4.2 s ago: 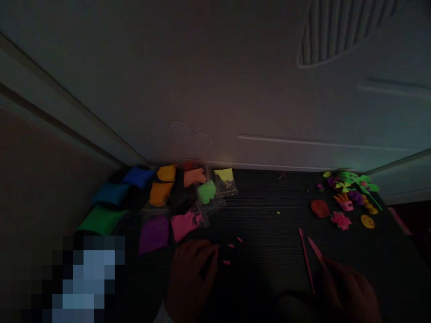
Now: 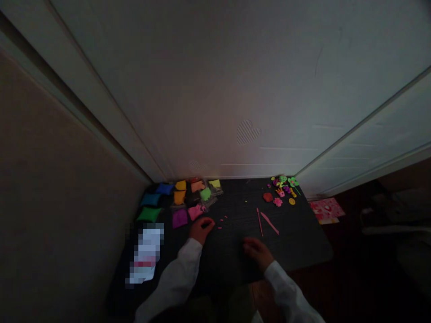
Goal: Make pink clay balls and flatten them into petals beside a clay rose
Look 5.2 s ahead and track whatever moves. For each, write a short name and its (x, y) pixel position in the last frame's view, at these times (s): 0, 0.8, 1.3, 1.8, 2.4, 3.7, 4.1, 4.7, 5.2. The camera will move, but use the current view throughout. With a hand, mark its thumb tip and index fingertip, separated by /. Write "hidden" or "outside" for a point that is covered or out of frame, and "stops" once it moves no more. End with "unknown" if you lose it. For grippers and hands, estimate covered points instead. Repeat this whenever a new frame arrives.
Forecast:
small pink clay piece: hidden (231, 253) (231, 254) (235, 249) (232, 247) (246, 241) (235, 237) (206, 256) (210, 276)
left hand: (214, 222)/(213, 219) (229, 256)/(228, 253) (224, 250)/(232, 250) (231, 255)/(230, 241) (230, 251)/(228, 232) (227, 231)/(233, 224) (218, 232)/(224, 229) (197, 258)/(205, 255) (205, 270)/(210, 270)
right hand: (246, 245)/(243, 241) (239, 258)/(233, 251) (253, 265)/(243, 256) (263, 265)/(253, 252) (262, 258)/(254, 248) (250, 245)/(250, 241) (243, 239)/(239, 234) (210, 265)/(202, 254) (212, 290)/(203, 277)

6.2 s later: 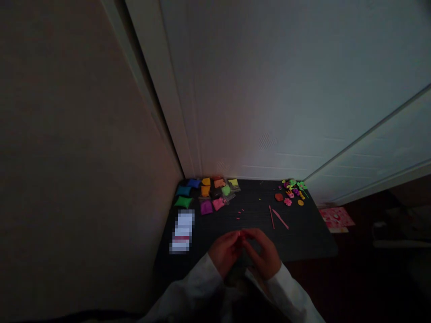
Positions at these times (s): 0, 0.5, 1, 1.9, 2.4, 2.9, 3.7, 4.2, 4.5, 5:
small pink clay piece: (241, 234) (241, 236) (239, 245) (263, 241) (268, 246) (270, 246) (280, 242) (282, 236) (286, 236) (286, 234)
left hand: (237, 233)/(241, 233) (236, 234)/(239, 236) (238, 243)/(243, 247) (256, 237)/(265, 239) (258, 240)/(270, 245) (259, 240)/(272, 245) (269, 238)/(280, 239) (270, 231)/(282, 233) (275, 229)/(287, 233) (273, 229)/(286, 233)
right hand: (246, 243)/(243, 232) (246, 248)/(242, 235) (242, 249)/(238, 245) (264, 245)/(266, 244) (264, 252)/(270, 232) (267, 252)/(272, 230) (277, 246)/(280, 226) (279, 239)/(282, 221) (281, 239)/(284, 220) (284, 238)/(287, 219)

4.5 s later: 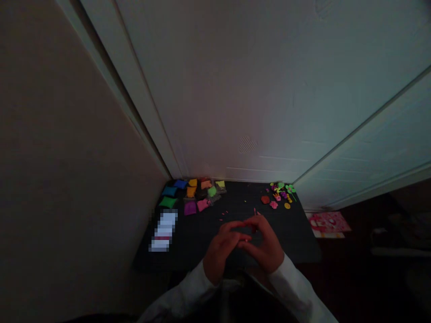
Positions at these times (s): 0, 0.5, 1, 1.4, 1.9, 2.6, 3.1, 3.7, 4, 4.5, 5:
small pink clay piece: (246, 240) (247, 239) (248, 238) (246, 238) (246, 240) (243, 243) (237, 243) (233, 246) (230, 246) (229, 248) (230, 250)
left hand: (236, 233)/(248, 238) (235, 233)/(249, 238) (234, 232)/(248, 238) (239, 236)/(247, 236) (242, 241)/(246, 239) (241, 243)/(243, 241) (230, 244)/(238, 241) (224, 245)/(235, 245) (220, 246)/(232, 246) (217, 244)/(231, 246) (221, 245)/(234, 247)
right hand: (241, 243)/(247, 225) (245, 242)/(250, 224) (248, 242)/(251, 225) (247, 244)/(247, 239) (246, 245)/(246, 241) (246, 249)/(245, 244) (241, 248)/(239, 243) (238, 249)/(235, 239) (235, 250)/(232, 240) stops

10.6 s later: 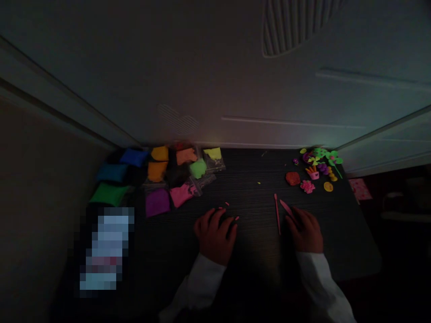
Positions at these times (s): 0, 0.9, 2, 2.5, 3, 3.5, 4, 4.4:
pink plastic clay knife: (290, 213) (245, 223) (247, 226) (250, 223) (299, 214) (298, 221) stops
small pink clay piece: (237, 218) (238, 218) (240, 219) (240, 219) (240, 219) (240, 219) (245, 221) (249, 214)
left hand: (235, 225)/(234, 219) (235, 222)/(237, 219) (227, 222)/(229, 219) (221, 224)/(223, 219) (217, 226)/(217, 218) stops
right hand: (288, 219)/(293, 208) (251, 231)/(246, 227) (248, 232)/(247, 232) (254, 233)/(251, 225) (299, 219)/(304, 209) (244, 225)/(240, 215) (250, 225)/(249, 221) (252, 224)/(250, 214)

